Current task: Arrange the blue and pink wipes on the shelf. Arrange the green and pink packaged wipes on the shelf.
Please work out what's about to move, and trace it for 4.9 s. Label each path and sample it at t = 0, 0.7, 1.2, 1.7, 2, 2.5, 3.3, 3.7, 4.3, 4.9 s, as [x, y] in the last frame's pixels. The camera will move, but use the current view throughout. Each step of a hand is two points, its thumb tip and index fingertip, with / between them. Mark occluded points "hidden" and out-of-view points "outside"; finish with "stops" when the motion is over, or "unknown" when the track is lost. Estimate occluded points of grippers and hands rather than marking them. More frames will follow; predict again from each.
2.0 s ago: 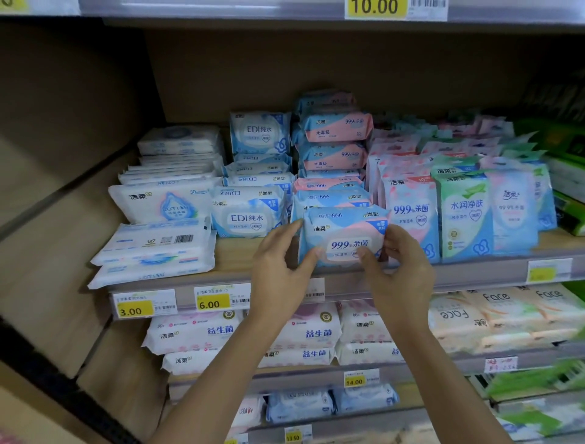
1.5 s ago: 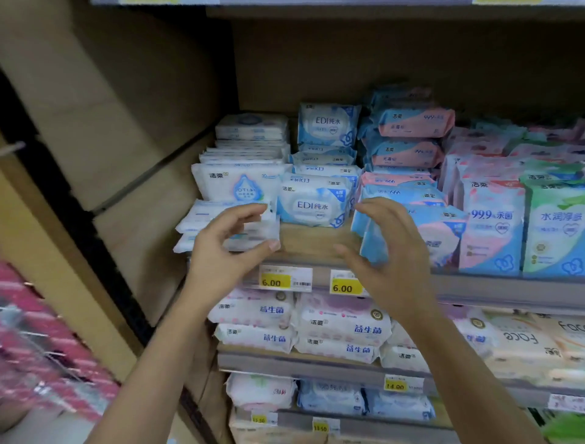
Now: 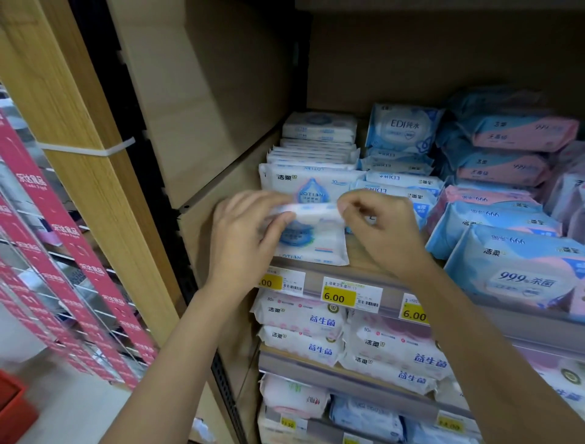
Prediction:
white lotion tissue pack: [306, 213] [361, 198] [339, 221] [320, 227] [331, 224] [307, 217] [302, 208] stops
white lotion tissue pack: [306, 242] [300, 236] [279, 234] [260, 211] [329, 185] [309, 180] [302, 174] [302, 172] hidden hidden
left hand: [288, 210]/[286, 196] [287, 245]/[259, 211] [286, 233]/[253, 200] [287, 227]/[271, 188] [290, 223]/[290, 181] [278, 215]/[254, 184] [285, 218]/[286, 192] [291, 210]/[297, 203] [583, 349]/[581, 336] outside
right hand: [344, 203]/[338, 213] [393, 193]/[415, 177] [371, 221]/[384, 205] [353, 220]/[357, 204] [362, 220]/[376, 204] [336, 224]/[354, 204] [328, 234]/[325, 219] [339, 215]/[338, 213] outside outside

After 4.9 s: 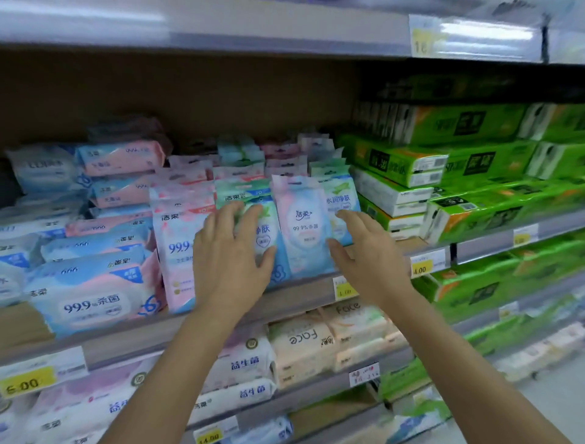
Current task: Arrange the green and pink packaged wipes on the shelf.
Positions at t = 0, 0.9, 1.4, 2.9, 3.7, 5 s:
green wipes pack: [259, 233] [257, 242] [256, 244] [346, 186] [368, 211] [354, 209]
pastel blue and pink wipes pack: [303, 227] [306, 219] [327, 209] stops
left hand: [269, 250]/[253, 212] [270, 234]/[247, 175] [258, 240]/[247, 184] [334, 205]/[307, 155] [359, 219]/[334, 181] [345, 244]/[338, 228]
right hand: [327, 238]/[336, 213] [302, 227]/[322, 193] [274, 230]/[283, 188] [356, 195]/[363, 157] [366, 217]/[369, 193] [352, 239]/[365, 210]

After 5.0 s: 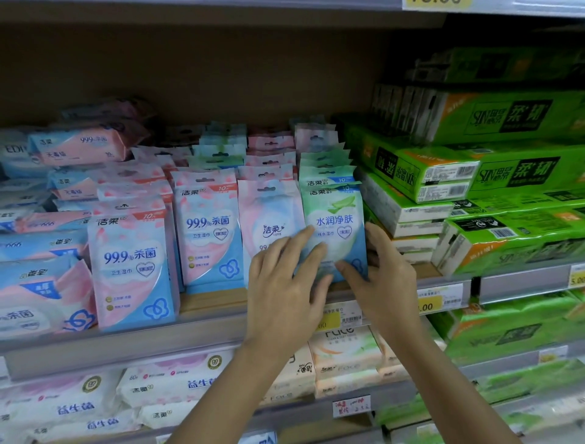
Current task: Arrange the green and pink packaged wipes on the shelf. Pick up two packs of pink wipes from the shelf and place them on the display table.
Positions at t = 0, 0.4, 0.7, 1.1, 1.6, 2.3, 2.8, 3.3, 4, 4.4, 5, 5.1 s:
pastel blue and pink wipes pack: [270, 229] [270, 229] [261, 242] [252, 244] [247, 242] [249, 230] [215, 245] stops
pink 99.9% wipes pack: [208, 236] [208, 236] [208, 236] [208, 236] [208, 236] [208, 236] [208, 236] [208, 236] [208, 236] [193, 266] [217, 256] [221, 251]
pink 99.9% wipes pack: hidden hidden hidden hidden hidden hidden hidden [207, 192] [192, 189] [203, 200] [189, 213] [187, 219]
left hand: [323, 269]/[318, 248] [269, 269]/[237, 228] [277, 269]/[239, 226] [276, 283]/[244, 232] [274, 287]/[245, 232] [267, 273]/[240, 218] [232, 243]/[226, 200] [188, 170]/[200, 157] [193, 170]/[195, 172] [193, 205]/[193, 175] [189, 227]/[193, 185] [190, 219]/[185, 172]
right hand: [337, 262]/[358, 227] [318, 260]/[335, 223] [279, 269]/[296, 226] [288, 271]/[297, 232] [277, 271]/[293, 237] [286, 261]/[289, 227] [277, 240]/[283, 209] [224, 192]/[223, 179] [218, 194]/[219, 194] [220, 221]/[227, 212] [231, 257]/[239, 222] [238, 253]/[244, 217]

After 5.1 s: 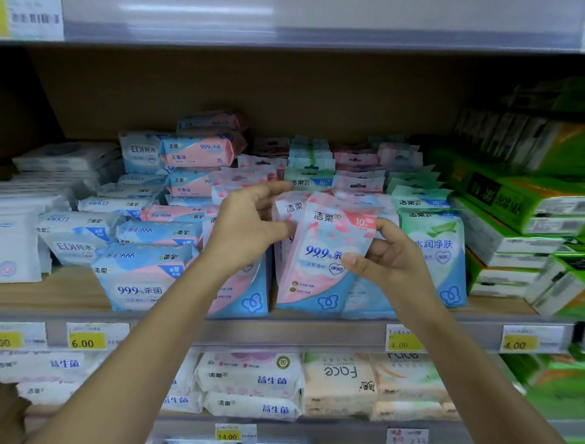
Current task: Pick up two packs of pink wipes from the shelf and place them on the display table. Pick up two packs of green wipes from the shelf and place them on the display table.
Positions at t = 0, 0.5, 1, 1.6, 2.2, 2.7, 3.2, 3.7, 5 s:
pink 99.9% wipes pack: [324, 258] [309, 243] outside hidden hidden hidden hidden hidden hidden
pink 99.9% wipes pack: [291, 224] [245, 245] outside hidden hidden hidden hidden hidden hidden
left hand: [295, 225]/[295, 183] [238, 226]/[243, 205] outside unknown
right hand: [341, 262]/[346, 229] [325, 241]/[310, 217] outside unknown

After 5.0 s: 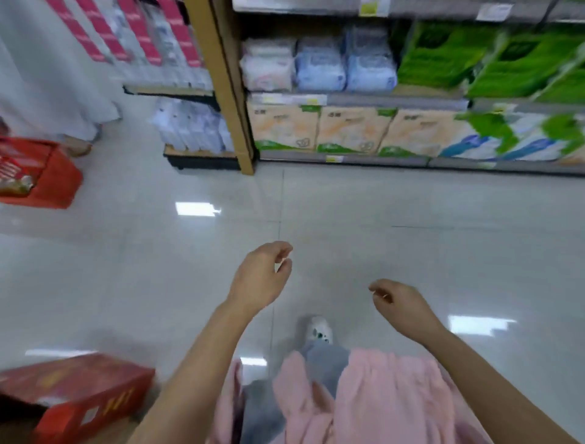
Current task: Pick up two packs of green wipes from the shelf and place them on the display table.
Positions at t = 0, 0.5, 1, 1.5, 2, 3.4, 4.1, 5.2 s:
left hand: [286, 259]/[291, 248] [346, 157]/[351, 154] outside outside outside outside outside outside
right hand: [378, 299]/[368, 292] [410, 127]/[404, 124] [476, 53]/[469, 51] outside outside outside outside outside

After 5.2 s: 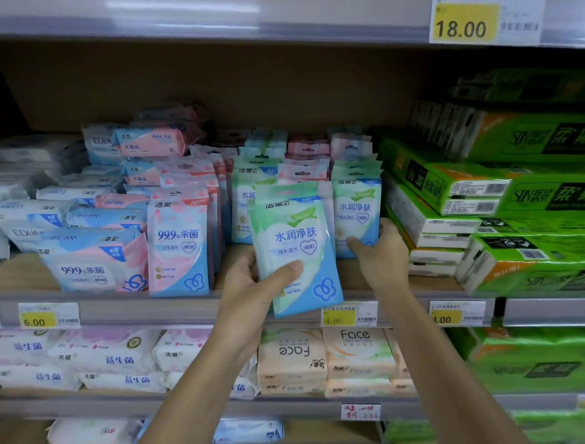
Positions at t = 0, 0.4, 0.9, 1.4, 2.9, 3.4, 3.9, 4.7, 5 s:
green wipes pack: [296, 252] [295, 256] [297, 260] [285, 263] hidden hidden hidden hidden hidden
green wipes pack: [253, 220] [250, 219] [252, 223] [242, 227] hidden hidden hidden hidden hidden
bunch of green wipes packs: [356, 212] [358, 216] [362, 222] [371, 211] hidden hidden hidden hidden hidden
left hand: [300, 266]/[291, 244] [297, 271]/[289, 247] [299, 275]/[292, 253] [285, 278]/[282, 256] unknown
right hand: [349, 238]/[368, 228] [349, 240]/[370, 234] [340, 246]/[375, 223] [351, 236]/[380, 220] unknown

